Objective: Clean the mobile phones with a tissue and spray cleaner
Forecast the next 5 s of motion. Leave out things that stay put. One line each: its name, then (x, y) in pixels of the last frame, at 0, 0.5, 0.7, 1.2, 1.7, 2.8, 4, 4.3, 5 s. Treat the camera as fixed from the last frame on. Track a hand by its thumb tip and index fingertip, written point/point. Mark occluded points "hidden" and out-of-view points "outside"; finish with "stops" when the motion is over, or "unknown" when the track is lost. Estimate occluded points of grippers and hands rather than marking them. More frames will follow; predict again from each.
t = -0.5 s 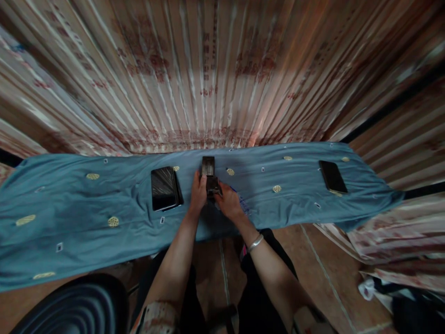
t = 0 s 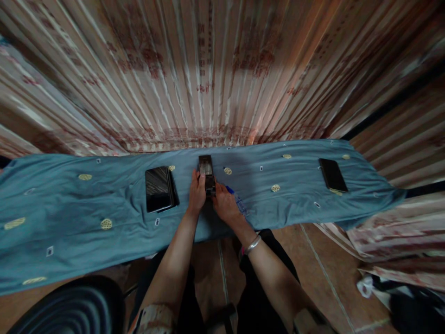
white tissue: hidden hidden hidden (211, 199) (207, 202) (207, 204) (197, 200) stops
small spray bottle with blue cap: (236, 198) (236, 198) (236, 198) (236, 198) (236, 198) (234, 196) (218, 212) (217, 210) (217, 207)
left hand: (202, 174)/(197, 168) (204, 174)/(199, 167) (204, 177)/(197, 167) (209, 197)/(214, 191) (207, 201)/(210, 198) (202, 200)/(200, 199) (200, 208)/(190, 186) (201, 211)/(192, 187) (199, 212)/(192, 188)
right hand: (215, 195)/(214, 182) (217, 195)/(215, 181) (218, 195)/(217, 182) (214, 186)/(208, 188) (212, 191)/(206, 190) (230, 199)/(232, 189) (209, 214)/(204, 191) stops

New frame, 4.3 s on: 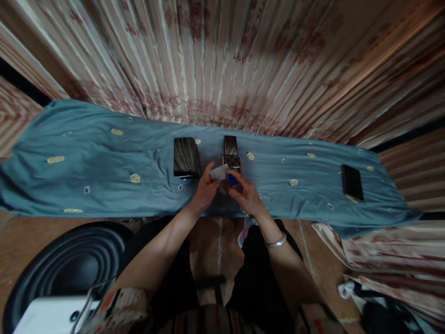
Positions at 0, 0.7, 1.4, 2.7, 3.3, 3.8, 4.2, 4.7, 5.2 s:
white tissue: (219, 174) (219, 175) (224, 180) (222, 177) (230, 172) (244, 177) (246, 184) (241, 173) (241, 157)
small spray bottle with blue cap: (236, 187) (235, 185) (253, 186) stops
black smartphone with silver edge: (185, 156) (185, 156) (185, 156) (184, 154) (209, 168) (227, 177) (230, 183) (226, 185) (231, 188)
left hand: (222, 184)/(215, 162) (220, 185)/(214, 163) (218, 184)/(218, 164) (195, 170)/(172, 147) (217, 192)/(196, 157) (235, 200)/(211, 163) (219, 175)/(237, 183) (212, 179)/(238, 189) (220, 183)/(242, 192)
right hand: (229, 190)/(224, 173) (229, 188)/(226, 171) (234, 176)/(227, 177) (224, 173)/(220, 173) (233, 165)/(231, 168) (240, 165)/(241, 168) (242, 170)/(242, 171) (241, 164)/(236, 167) (245, 166)/(238, 159)

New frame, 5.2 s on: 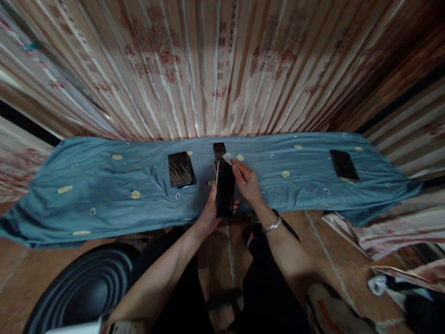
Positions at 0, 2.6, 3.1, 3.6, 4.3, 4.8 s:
white tissue: (228, 159) (221, 159) (212, 159) (195, 172) (204, 167) (198, 171)
black smartphone with silver edge: (225, 188) hidden (215, 185) (212, 186) stops
right hand: (232, 166)/(226, 161) (225, 174)/(220, 157) (219, 176)/(211, 155) (206, 190)/(194, 172) (213, 183)/(202, 168) (205, 188)/(193, 177)

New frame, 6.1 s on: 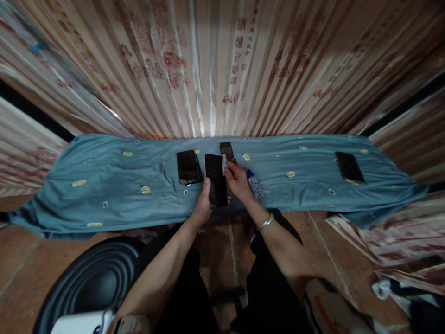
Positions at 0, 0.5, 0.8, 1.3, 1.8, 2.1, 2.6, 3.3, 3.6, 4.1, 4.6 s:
white tissue: (225, 165) (217, 176) (214, 183) (213, 181) (211, 175) (214, 167) (201, 187) (197, 192) (198, 190) (207, 177) (218, 166)
black smartphone with silver edge: (216, 180) (203, 177) (200, 176) (200, 174) (211, 181) (216, 186) (208, 175) (199, 175) (199, 174) (213, 185) (221, 190)
left hand: (207, 175)/(225, 177) (194, 171)/(209, 165) (188, 170)/(206, 166) (184, 169)/(209, 168) (197, 174)/(217, 168) (205, 176)/(220, 168) (191, 174)/(210, 178) (176, 172)/(203, 167) (181, 173)/(205, 170) (205, 180)/(215, 173) (214, 182)/(224, 176)
right hand: (225, 168)/(221, 161) (215, 179)/(210, 174) (214, 186)/(208, 182) (220, 189)/(209, 179) (217, 186)/(208, 172) (219, 180)/(209, 165) (210, 195)/(195, 186) (208, 199)/(193, 192) (209, 202)/(195, 192) (215, 189)/(202, 175) (224, 178)/(214, 163)

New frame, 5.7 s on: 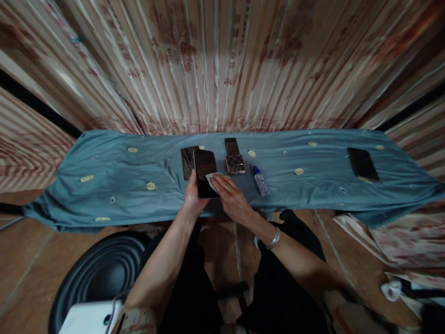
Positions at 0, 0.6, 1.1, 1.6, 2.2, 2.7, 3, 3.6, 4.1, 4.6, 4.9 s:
white tissue: (212, 181) (204, 188) (208, 180) (221, 165) (214, 171) (202, 186) (201, 187) (215, 169) (221, 164) (224, 164) (217, 171)
black smartphone with silver edge: (207, 173) (206, 172) (216, 173) (225, 188) (220, 186) (210, 173) (209, 173) (221, 186) (225, 186) (219, 181) (212, 178)
left hand: (196, 170)/(210, 166) (196, 171)/(211, 172) (210, 176)/(215, 176) (221, 179)/(229, 173) (214, 178)/(223, 173) (198, 170)/(208, 179) (196, 171)/(208, 179) (213, 177)/(224, 170) (218, 178)/(227, 172) (211, 176)/(222, 172) (203, 173)/(215, 168)
right hand: (222, 193)/(208, 178) (213, 201)/(201, 189) (217, 190)/(205, 177) (227, 176)/(218, 162) (221, 181)/(211, 167) (210, 198)/(197, 184) (210, 199)/(197, 185) (223, 179)/(212, 166) (227, 175)/(218, 160) (228, 175)/(220, 160) (224, 182)/(214, 167)

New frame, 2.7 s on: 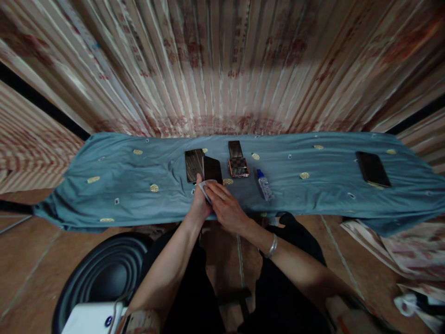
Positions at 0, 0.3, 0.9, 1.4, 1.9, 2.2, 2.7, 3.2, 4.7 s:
white tissue: (204, 188) (204, 190) (218, 172) (224, 166) (227, 167) (220, 174) (213, 185) (204, 190) (238, 168)
black smartphone with silver edge: (213, 175) (212, 175) (224, 189) (228, 189) (222, 184) (215, 180) (207, 176) (211, 175) (227, 186)
left hand: (201, 173)/(211, 182) (199, 173)/(211, 182) (216, 180)/(227, 173) (221, 181)/(230, 175) (214, 178)/(226, 174) (206, 175)/(218, 170) (198, 171)/(211, 172) (197, 173)/(213, 176) (219, 180)/(234, 179)
right hand: (213, 201)/(200, 187) (213, 202)/(200, 188) (226, 182)/(215, 169) (230, 178)/(221, 163) (231, 178)/(223, 163) (227, 185)/(217, 169) (221, 195)/(209, 182) (213, 201)/(201, 190) (239, 169)/(232, 166)

